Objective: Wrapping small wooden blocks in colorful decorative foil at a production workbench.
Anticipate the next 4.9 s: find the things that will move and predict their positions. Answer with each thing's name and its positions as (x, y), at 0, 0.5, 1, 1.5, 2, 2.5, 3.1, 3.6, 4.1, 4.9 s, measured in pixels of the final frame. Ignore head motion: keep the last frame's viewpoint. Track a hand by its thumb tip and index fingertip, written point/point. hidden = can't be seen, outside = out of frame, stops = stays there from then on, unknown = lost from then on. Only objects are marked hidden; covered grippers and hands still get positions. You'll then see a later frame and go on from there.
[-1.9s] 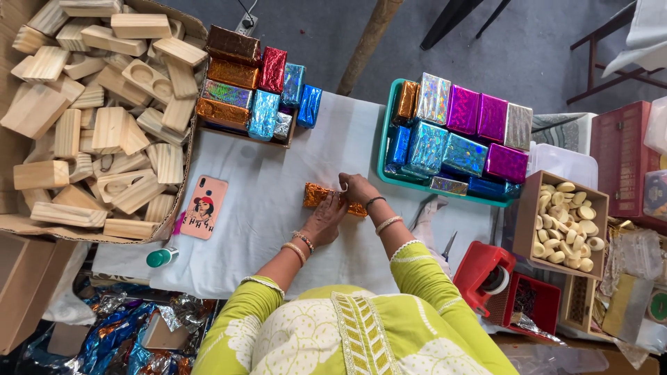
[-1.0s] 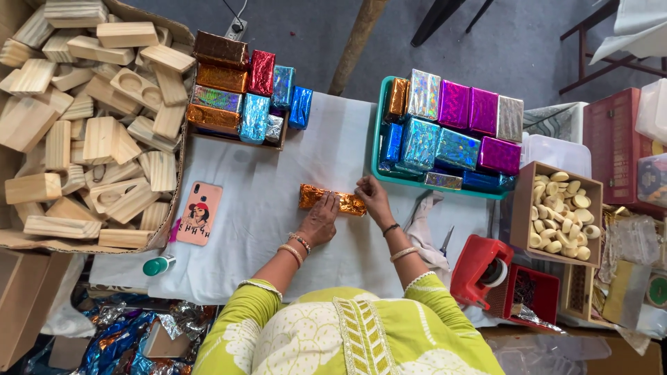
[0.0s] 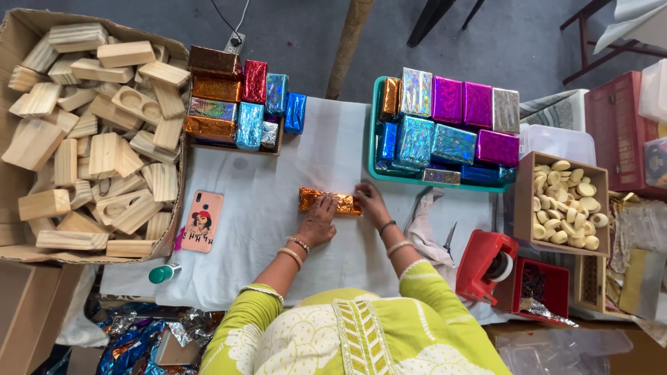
orange foil-wrapped block: (330, 202) (336, 200) (357, 202) (361, 206) stops
left hand: (333, 225)/(336, 199) (335, 210)/(341, 190) (360, 217)/(348, 193) (355, 205)/(357, 196) (356, 204)/(357, 197) (355, 203)/(357, 195) (352, 202)/(348, 193) (351, 200)/(358, 195) (352, 197)/(352, 195) (353, 203)/(352, 199)
right hand: (353, 194)/(352, 190) (377, 236)/(375, 233) (359, 209)/(361, 189) (363, 212)/(364, 194) (378, 195)/(381, 191) (366, 202)/(374, 192) (364, 205)/(370, 194) stops

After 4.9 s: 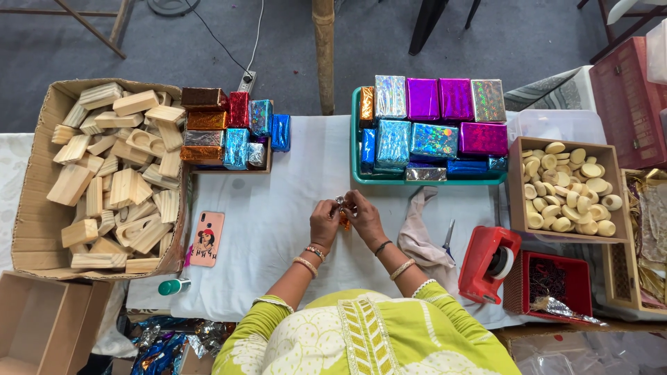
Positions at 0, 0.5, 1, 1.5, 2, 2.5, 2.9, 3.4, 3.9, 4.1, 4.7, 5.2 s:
right hand: (346, 208)/(349, 197) (349, 203)/(350, 196) (342, 201)/(342, 198) (349, 199)/(343, 189) (349, 187)/(350, 186) (358, 181)/(357, 180) (342, 203)/(339, 199) (347, 212)/(341, 196) (346, 210)/(341, 200) (347, 211)/(348, 198) (349, 206)/(347, 196) (353, 198)/(350, 195)

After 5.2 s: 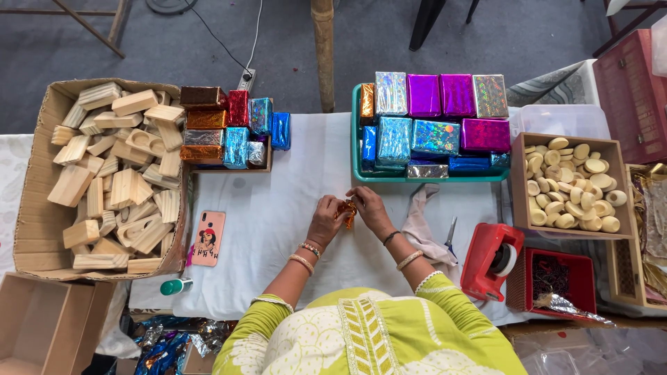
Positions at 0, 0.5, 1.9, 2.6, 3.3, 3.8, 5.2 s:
left hand: (347, 213)/(341, 202) (338, 205)/(337, 199) (339, 203)/(340, 197) (338, 202)/(338, 198) (341, 202)/(335, 184) (338, 200)/(340, 189) (342, 199)/(343, 195)

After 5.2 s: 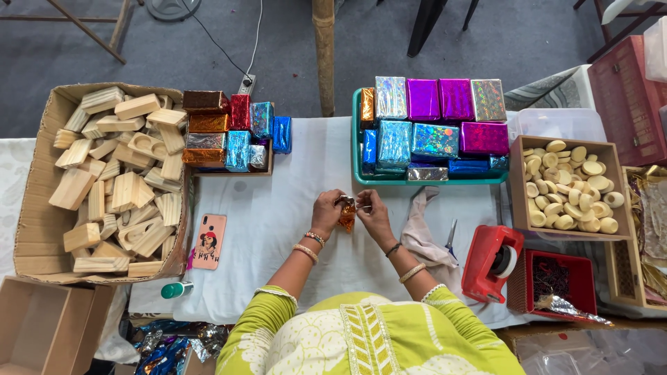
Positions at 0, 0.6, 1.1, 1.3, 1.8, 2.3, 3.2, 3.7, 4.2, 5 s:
left hand: (343, 201)/(344, 197) (343, 198)/(344, 198) (341, 208)/(330, 201) (341, 212)/(332, 207) (342, 210)/(342, 205) (343, 222)/(347, 208) (338, 226)/(346, 211) (339, 215)/(341, 202) (336, 218)/(343, 206) (337, 220)/(341, 207)
right hand: (358, 206)/(361, 196) (351, 205)/(354, 194) (348, 206)/(350, 197) (347, 207)/(348, 198) (345, 209)/(347, 198) (354, 202)/(350, 194) (349, 210)/(346, 206) (348, 214)/(346, 203) (349, 215)/(345, 206) (351, 213)/(350, 204)

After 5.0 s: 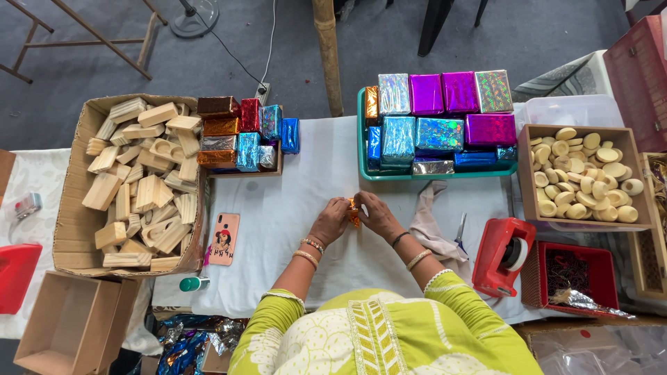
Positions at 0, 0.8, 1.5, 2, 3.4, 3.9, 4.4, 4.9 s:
right hand: (359, 208)/(358, 199) (357, 206)/(356, 201) (357, 207)/(356, 201) (357, 205)/(357, 202) (443, 250)/(444, 241) (517, 280)/(520, 277) (518, 284)/(522, 281) (514, 293)/(527, 290)

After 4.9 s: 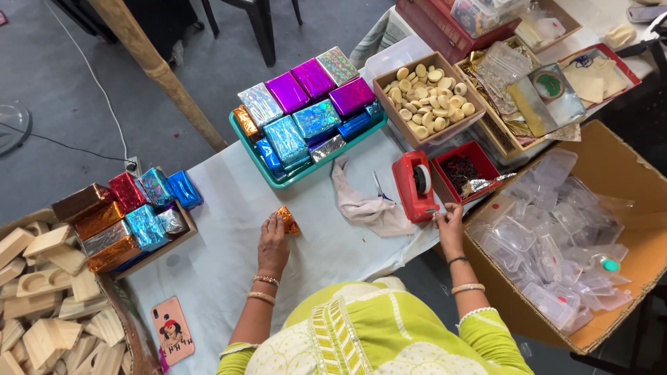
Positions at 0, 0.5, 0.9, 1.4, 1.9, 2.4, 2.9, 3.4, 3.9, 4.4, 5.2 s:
left hand: (277, 235)/(278, 215) (279, 237)/(278, 214) (280, 236)/(278, 213) (282, 236)/(279, 213) (283, 236)/(278, 212) (286, 238)/(279, 213) (287, 240)/(278, 215) (287, 240)/(279, 216) (286, 243)/(279, 217) (285, 241)/(278, 218) (287, 225)/(283, 210)
right hand: (437, 213)/(443, 205) (445, 222)/(438, 222) (436, 210)/(435, 214) (436, 214)/(434, 216) (435, 214)/(435, 216) (372, 225)/(374, 225) (284, 212)/(288, 213) (279, 212)/(289, 212) (280, 215)/(291, 210) (281, 215)/(291, 214) (290, 222)/(296, 218)

